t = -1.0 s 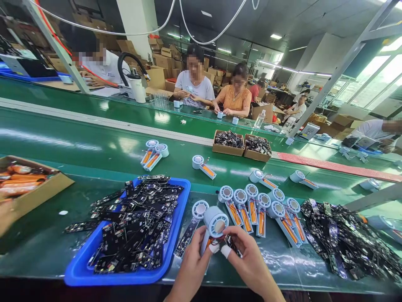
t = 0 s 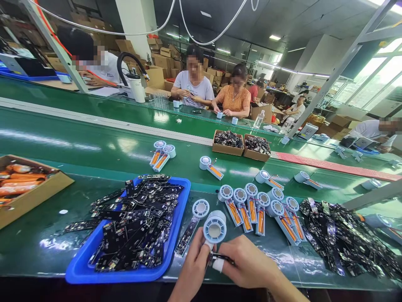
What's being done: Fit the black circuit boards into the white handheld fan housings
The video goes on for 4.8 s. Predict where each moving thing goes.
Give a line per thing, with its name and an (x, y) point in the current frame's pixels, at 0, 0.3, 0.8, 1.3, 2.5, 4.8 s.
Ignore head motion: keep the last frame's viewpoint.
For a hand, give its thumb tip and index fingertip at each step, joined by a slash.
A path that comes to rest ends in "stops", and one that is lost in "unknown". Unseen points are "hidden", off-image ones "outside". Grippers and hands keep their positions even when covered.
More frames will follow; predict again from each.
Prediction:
white handheld fan housing: (213, 239) (208, 237) (205, 230) (212, 227) (222, 248) (273, 160)
white handheld fan housing with circuit board: (194, 223) (194, 223) (194, 223) (194, 223) (197, 222) (263, 165)
black circuit board: (223, 258) (217, 244) (216, 247) (218, 241) (217, 238) hidden
left hand: (205, 238)/(208, 226) (203, 235)/(208, 224) (207, 234)/(208, 225) (210, 234)/(208, 224) (190, 232)/(197, 225) unknown
right hand: (217, 261)/(218, 270) (215, 238)/(217, 260) (214, 241)/(212, 249) (221, 254)/(217, 227) (209, 254)/(217, 220) (261, 174)/(258, 169)

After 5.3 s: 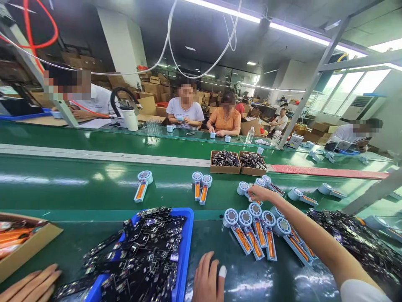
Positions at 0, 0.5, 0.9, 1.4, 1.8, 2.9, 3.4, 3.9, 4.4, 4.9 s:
white handheld fan housing: (247, 192) (219, 186) (218, 185) (235, 229) (231, 236) stops
white handheld fan housing: (197, 184) (197, 184) (201, 184) (207, 251) (208, 255) (208, 250) (207, 254) (209, 275) stops
white handheld fan housing: (205, 187) (205, 187) (210, 186) (227, 249) (225, 254) stops
black circuit board: hidden hidden hidden hidden hidden (133, 289) (181, 270) (186, 299) (193, 300) (200, 297)
left hand: (215, 272)/(218, 264) (214, 271)/(218, 265) (215, 270)/(219, 266) (195, 299)/(186, 280) (208, 270)/(201, 249) (148, 271)/(142, 269) (178, 289)/(185, 271) (192, 296)/(194, 296) outside/(201, 300) outside/(202, 294)
right hand: (247, 200)/(247, 196) (211, 192)/(213, 189) (202, 191)/(208, 187) (213, 273)/(219, 248) (221, 276)/(223, 252) (219, 271)/(208, 270) (210, 262)/(205, 267) (213, 278)/(204, 282) (208, 283)/(208, 290) (208, 282)/(207, 289)

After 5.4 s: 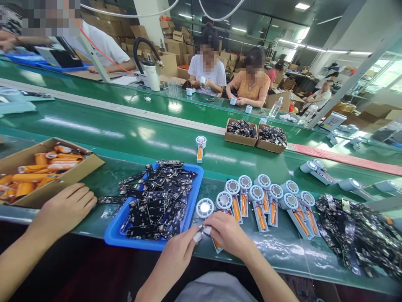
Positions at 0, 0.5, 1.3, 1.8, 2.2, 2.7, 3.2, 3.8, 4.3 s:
black circuit board: (199, 231) (191, 235) (189, 236) (189, 238) (187, 240) (195, 235) (185, 238) (192, 238) (194, 239)
left hand: (194, 235)/(204, 235) (190, 238)/(193, 225) (193, 234)/(198, 228) (195, 234)/(194, 225) (192, 237)/(196, 226) (190, 238)/(201, 226) (193, 234)/(200, 227) (189, 238)/(200, 221) (184, 247)/(201, 234)
right hand: (210, 227)/(202, 225) (221, 233)/(210, 224) (204, 227)/(196, 227) (204, 225)/(199, 228) (203, 225)/(198, 229) (206, 226)/(202, 232) (202, 224)/(195, 227) (210, 227)/(202, 227) (201, 227)/(196, 231)

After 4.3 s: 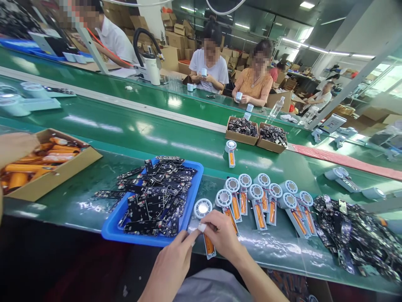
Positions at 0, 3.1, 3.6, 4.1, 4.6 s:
white handheld fan housing: (206, 225) (204, 215) (208, 216) (202, 209) (205, 217)
black circuit board: (194, 235) (211, 219) (214, 228) (232, 215) (213, 231)
left hand: (184, 243)/(201, 231) (202, 219)/(209, 211) (205, 220)/(206, 203) (208, 217)/(204, 206) (201, 215)/(208, 210)
right hand: (201, 224)/(197, 227) (213, 221)/(213, 220) (210, 229)/(210, 226) (226, 215)/(222, 202) (205, 234)/(215, 248)

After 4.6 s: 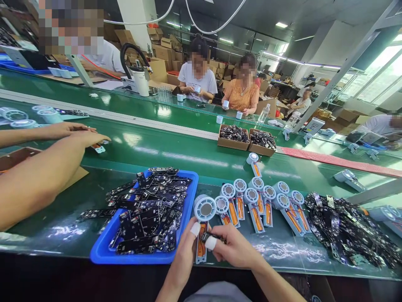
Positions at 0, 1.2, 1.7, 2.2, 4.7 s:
white handheld fan housing: (203, 226) (200, 220) (202, 228) (206, 219) (200, 214)
black circuit board: (212, 239) (211, 234) (210, 236) (210, 230) (197, 224)
left hand: (198, 224)/(205, 218) (201, 218)/(202, 212) (205, 219)/(209, 219) (204, 220)/(205, 211) (202, 223)/(200, 221)
right hand: (204, 243)/(215, 256) (210, 237)/(206, 214) (217, 245)/(209, 223) (215, 237)/(209, 213) (240, 221)/(234, 218)

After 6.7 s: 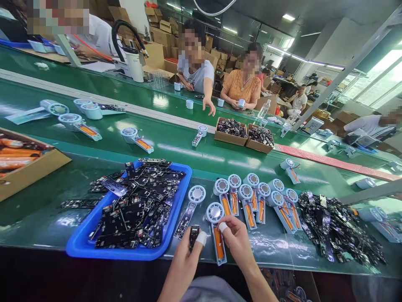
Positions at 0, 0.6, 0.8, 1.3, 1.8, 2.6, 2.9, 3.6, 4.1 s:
black circuit board: (193, 237) (192, 236) (191, 236) (194, 235) (194, 237) (203, 237) (201, 234) (198, 236) (198, 235)
right hand: (219, 223)/(216, 226) (213, 237)/(201, 231) (212, 236)/(198, 234) (214, 237)/(205, 223) (212, 236)/(203, 235) (212, 231)/(209, 239) (214, 227)/(208, 231) (229, 223)/(224, 229) (211, 236)/(206, 237)

